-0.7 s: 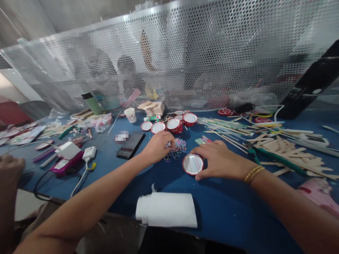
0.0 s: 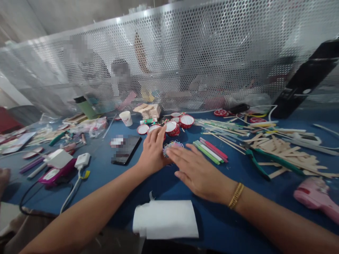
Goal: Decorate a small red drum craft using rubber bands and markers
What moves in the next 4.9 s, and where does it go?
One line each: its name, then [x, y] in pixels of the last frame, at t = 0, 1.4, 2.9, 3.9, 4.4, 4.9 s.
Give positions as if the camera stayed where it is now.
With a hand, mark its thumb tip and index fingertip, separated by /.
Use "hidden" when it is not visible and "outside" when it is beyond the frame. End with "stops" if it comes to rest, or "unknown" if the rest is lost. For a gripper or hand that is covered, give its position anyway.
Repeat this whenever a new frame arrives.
pile of colorful rubber bands: [173, 147] [178, 160] stops
left hand: [172, 154]/[168, 127] [173, 146]/[169, 155] [196, 142]/[204, 136] [193, 145]/[198, 143] [188, 145]/[197, 140] [188, 144]/[198, 139]
right hand: [177, 170]/[166, 154] [214, 139]/[215, 143] unknown

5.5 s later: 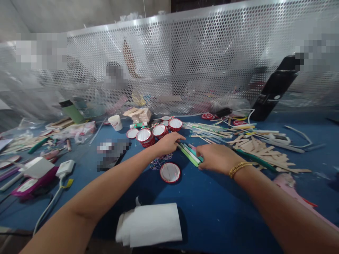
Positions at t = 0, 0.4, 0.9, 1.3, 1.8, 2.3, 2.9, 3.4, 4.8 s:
left hand: [175, 144]/[185, 140] [180, 143]/[188, 140] [183, 146]/[191, 142] [183, 145]/[192, 143] [182, 144]/[191, 141] [182, 143]/[192, 140] [164, 156]/[167, 150] [162, 161]/[155, 166] [162, 163]/[165, 164]
right hand: [203, 165]/[201, 157] [218, 165]/[216, 160] [212, 163]/[213, 157] [207, 162]/[208, 155] [209, 157]/[211, 151] [206, 156]/[207, 150] [194, 144]/[198, 147] [193, 144]/[198, 148] unknown

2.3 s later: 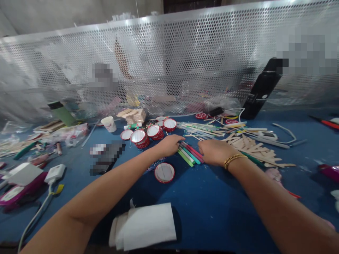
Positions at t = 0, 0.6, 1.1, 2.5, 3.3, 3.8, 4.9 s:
wooden craft stick: hidden hidden hidden hidden [161, 162] [160, 154] [155, 154]
left hand: [176, 144]/[185, 140] [158, 158]/[161, 151] [155, 163]/[149, 168] [155, 165]/[159, 165] [160, 169]/[159, 171] [151, 159]/[147, 171] [142, 151]/[148, 145]
right hand: [199, 156]/[200, 150] [187, 144]/[191, 147] [186, 144]/[192, 148] unknown

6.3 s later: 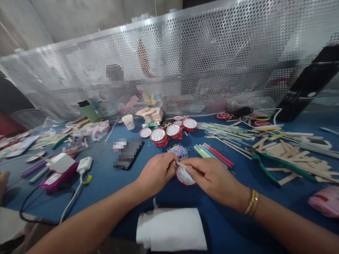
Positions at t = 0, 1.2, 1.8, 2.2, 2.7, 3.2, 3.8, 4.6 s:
wooden craft stick: [183, 165] [183, 167] [183, 168] [183, 167] [185, 157] [180, 159] [177, 161] [183, 156]
left hand: [175, 162]/[176, 166] [173, 164]/[173, 172] [172, 165]/[175, 171] [172, 163]/[176, 170] [179, 159]/[177, 162] [179, 158]/[178, 164] [177, 161]/[174, 167] [178, 176]/[165, 186]
right hand: [187, 168]/[178, 166] [187, 171]/[179, 172] [185, 172]/[180, 175] [186, 171]/[179, 171] [191, 163]/[181, 156] [192, 170]/[180, 159] [190, 175]/[179, 162] [189, 160]/[179, 153]

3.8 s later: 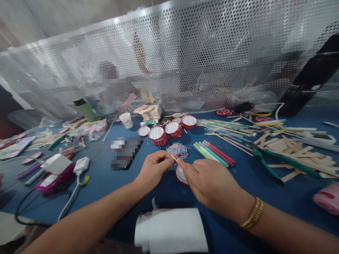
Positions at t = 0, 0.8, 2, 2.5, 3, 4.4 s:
wooden craft stick: [176, 160] [182, 155] [175, 160] [177, 160] [178, 160] [183, 152]
left hand: [176, 160]/[173, 166] [177, 177]/[163, 188] [176, 160]/[168, 169] [175, 159]/[171, 168] [178, 157]/[172, 164] [184, 192]/[170, 204]
right hand: [189, 174]/[178, 161] [188, 159]/[178, 152] [185, 170]/[174, 160] [184, 167]/[172, 158] [186, 168]/[175, 158] [190, 156]/[180, 151]

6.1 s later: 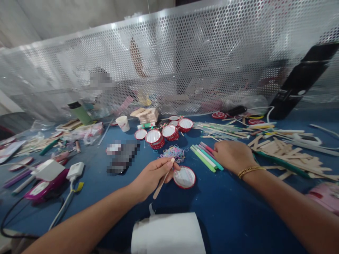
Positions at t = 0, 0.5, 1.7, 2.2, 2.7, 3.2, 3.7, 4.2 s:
wooden craft stick: [163, 179] [164, 181] [178, 185] [180, 189] [175, 177] stops
pink marker: [209, 149] [210, 146] [188, 167] [194, 168] [199, 175] [195, 176] stops
left hand: [178, 160]/[180, 171] [178, 162]/[181, 174] [188, 181]/[185, 183] [188, 185]/[186, 197] [182, 171]/[182, 175] [183, 172]/[180, 178] stops
right hand: [213, 150]/[218, 154] [217, 150]/[219, 152] [182, 171]/[184, 163] [184, 171]/[188, 163] [193, 172]/[185, 164] [189, 173]/[186, 171] stops

